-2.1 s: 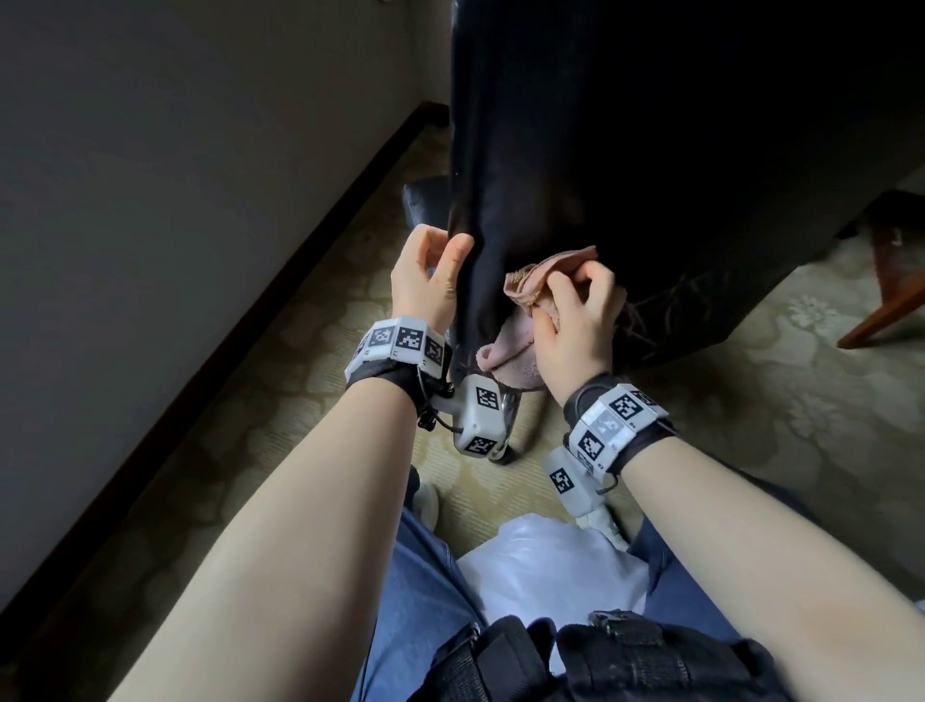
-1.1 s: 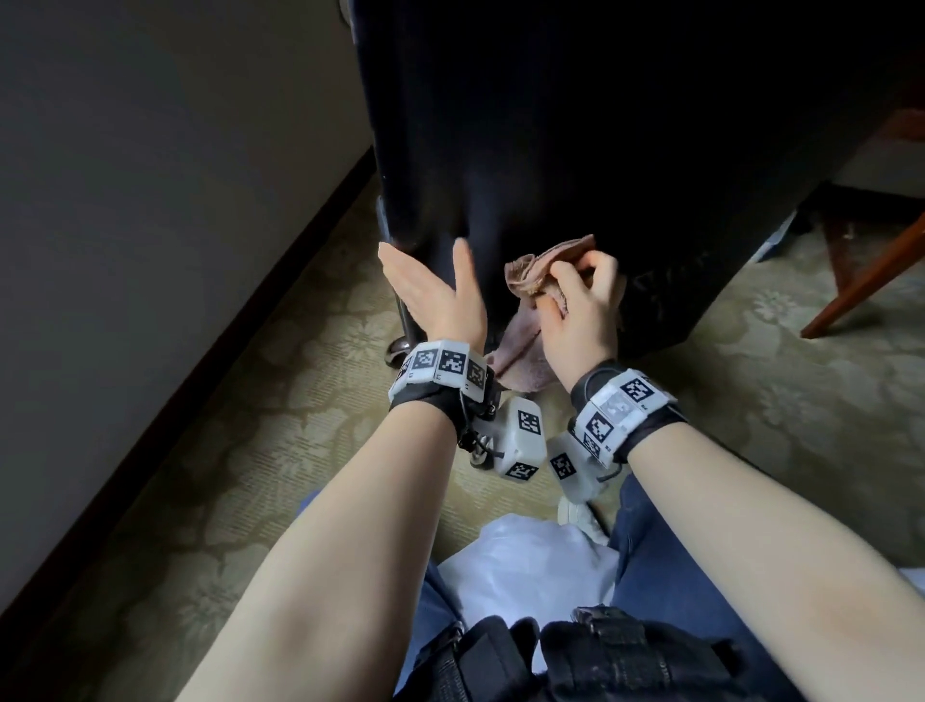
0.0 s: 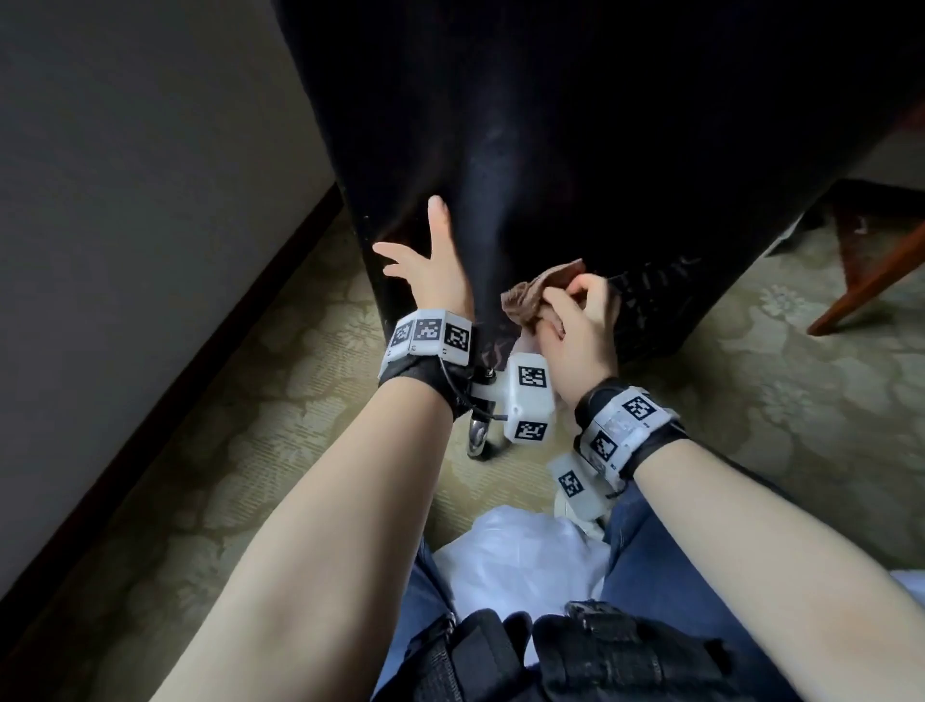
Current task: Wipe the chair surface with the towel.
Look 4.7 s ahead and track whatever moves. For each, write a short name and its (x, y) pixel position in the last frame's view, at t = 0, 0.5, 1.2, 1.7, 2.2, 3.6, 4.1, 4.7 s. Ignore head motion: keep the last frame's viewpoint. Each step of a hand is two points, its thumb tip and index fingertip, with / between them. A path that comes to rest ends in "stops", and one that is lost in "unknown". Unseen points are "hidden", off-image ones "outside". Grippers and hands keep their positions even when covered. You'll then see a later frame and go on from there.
pink towel: (532, 308) (520, 309) (565, 315) (572, 280) (563, 332) (597, 327) (643, 255) (606, 326)
black swivel chair: (564, 159) (535, 169) (561, 163) hidden hidden (578, 147) (573, 147) (569, 147)
left hand: (437, 199)/(388, 236) (436, 201)/(389, 235) (464, 209)/(416, 239) unknown
right hand: (547, 320)/(536, 307) (532, 313)/(524, 298) (583, 328)/(575, 313) (588, 292)/(583, 267) (577, 337)/(567, 326) (616, 333)/(605, 317) (667, 253)/(663, 232) (616, 323)/(611, 317)

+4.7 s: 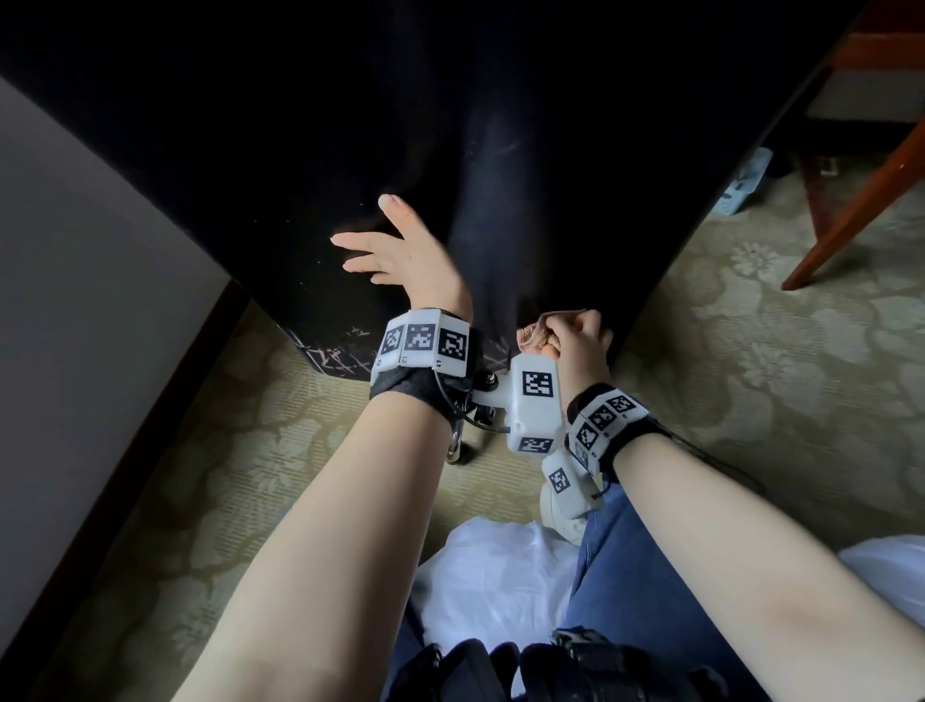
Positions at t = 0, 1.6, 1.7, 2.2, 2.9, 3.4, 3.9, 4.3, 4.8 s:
pink towel: (538, 334) (641, 305) (631, 306) (602, 358) (400, 363) (394, 360) (427, 411) (408, 371) (418, 354)
black swivel chair: (448, 159) (468, 134) (466, 138) (472, 134) (418, 111) (421, 136) (465, 173) (494, 210) (487, 250)
left hand: (371, 200)/(350, 235) (425, 224)/(400, 245) (423, 221)/(394, 247) (419, 224)/(383, 262) (176, 269)/(137, 248) (175, 241)/(147, 191) (261, 318)/(256, 249) (364, 325)/(367, 299) (381, 322)/(382, 309)
right hand: (546, 331)/(543, 324) (668, 292)/(663, 275) (658, 294)/(652, 276) (611, 354)/(600, 335) (418, 321)/(397, 304) (411, 315)/(383, 295) (454, 383)/(436, 355) (423, 356)/(439, 342) (398, 361)/(438, 342)

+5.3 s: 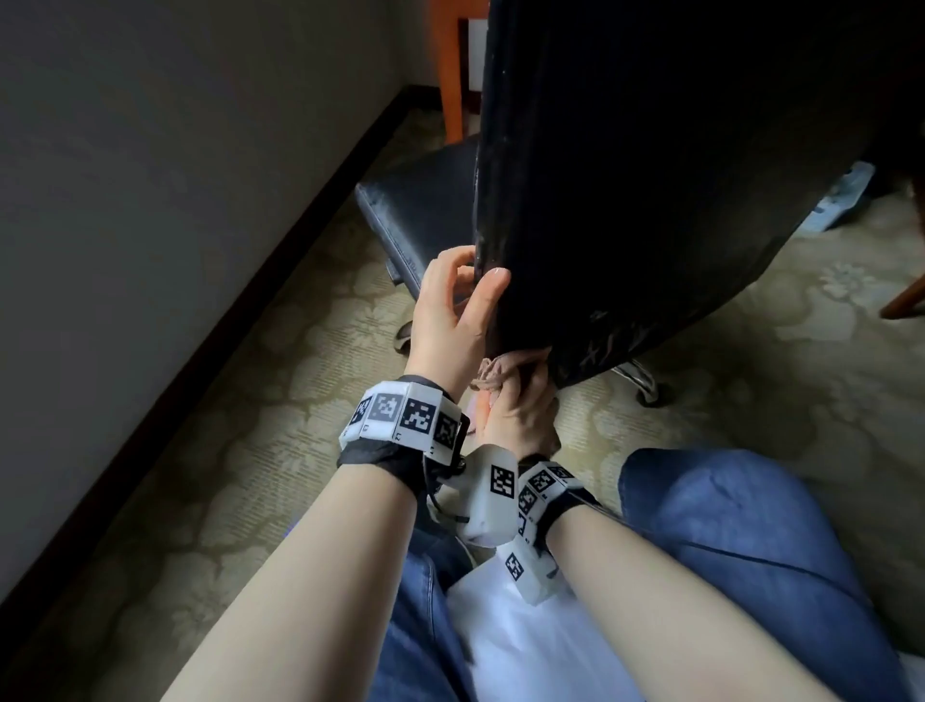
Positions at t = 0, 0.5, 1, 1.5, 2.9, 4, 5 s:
pink towel: (494, 376) (472, 400) (500, 391) (490, 335) (537, 301) (553, 395) (539, 342)
black swivel chair: (636, 181) (584, 195) (598, 187) (561, 206) (598, 208) (593, 217) (561, 211)
left hand: (500, 268)/(493, 257) (472, 264)/(462, 274) (456, 258)/(448, 266) (421, 250)/(421, 259) (456, 254)/(422, 262) (453, 253)/(414, 260) (444, 246)/(390, 289)
right hand: (499, 373)/(508, 365) (451, 416)/(469, 405) (497, 408)/(507, 401) (502, 326)/(515, 316) (546, 299)/(560, 280) (560, 404)/(561, 385) (539, 370)/(550, 345)

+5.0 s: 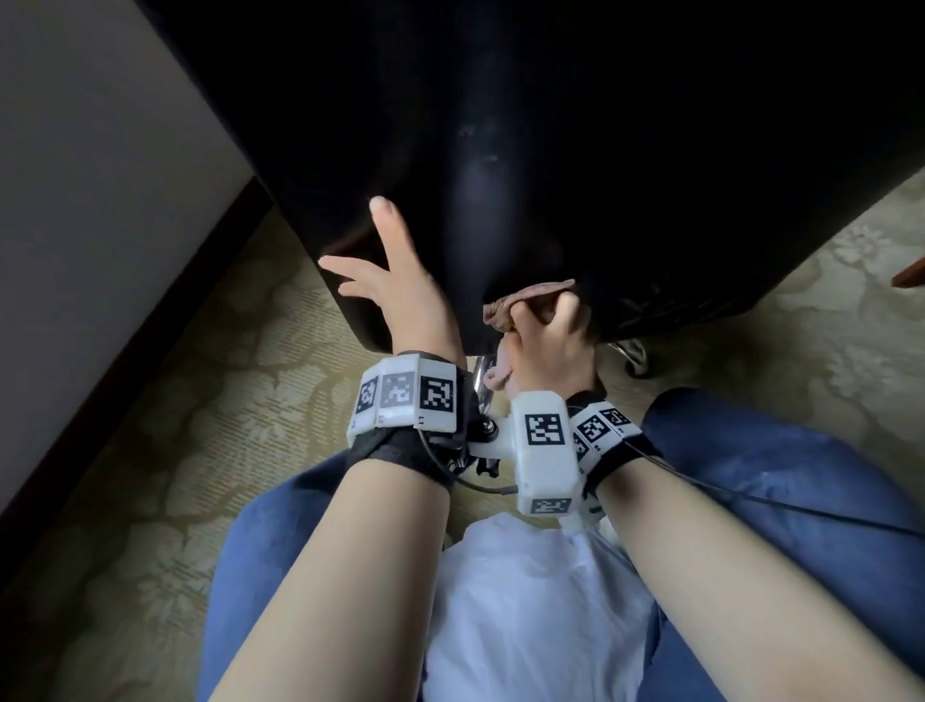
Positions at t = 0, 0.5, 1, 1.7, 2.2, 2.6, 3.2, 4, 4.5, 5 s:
pink towel: (512, 316) (497, 368) (545, 374) (551, 321) (534, 369) (560, 371) (661, 246) (589, 350) (605, 372) (600, 302)
black swivel chair: (535, 152) (509, 175) (540, 155) (540, 168) (532, 195) (554, 184) (570, 148) (570, 174) (573, 158) (567, 133)
left hand: (378, 197)/(325, 251) (390, 206)/(329, 263) (405, 206)/(354, 259) (415, 210)/(363, 250) (414, 206)/(362, 257) (433, 204)/(381, 256) (499, 175)/(431, 232) (499, 174)/(434, 229) (496, 181)/(428, 216) (521, 162)/(450, 199)
right hand: (511, 348)/(524, 319) (502, 378)/(506, 364) (521, 394)/(550, 375) (556, 328)/(566, 316) (538, 364)/(545, 351) (552, 402)/(553, 376) (677, 225)/(706, 197) (593, 344)/(603, 328) (602, 384)/(604, 388) (605, 310)/(617, 293)

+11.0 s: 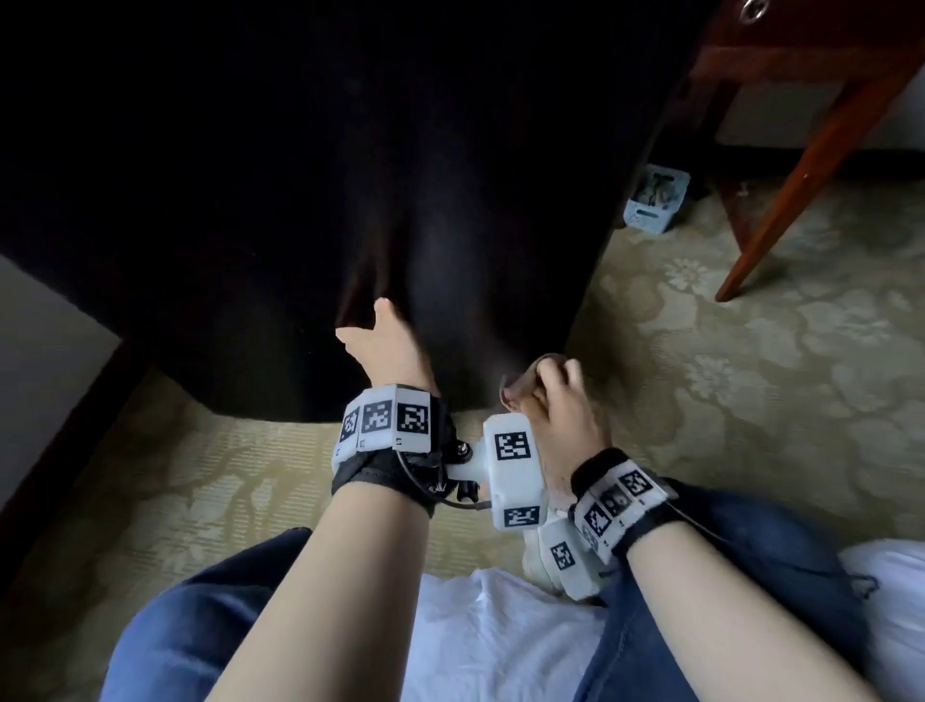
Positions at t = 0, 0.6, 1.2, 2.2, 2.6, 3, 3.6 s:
pink towel: (526, 384) outside outside (368, 331) outside outside outside
black swivel chair: (369, 195) (255, 156) (87, 125) (210, 37) (261, 55) (335, 62) (449, 74)
left hand: (374, 298)/(354, 324) outside outside (73, 272)/outside (81, 234)/(86, 230) unknown

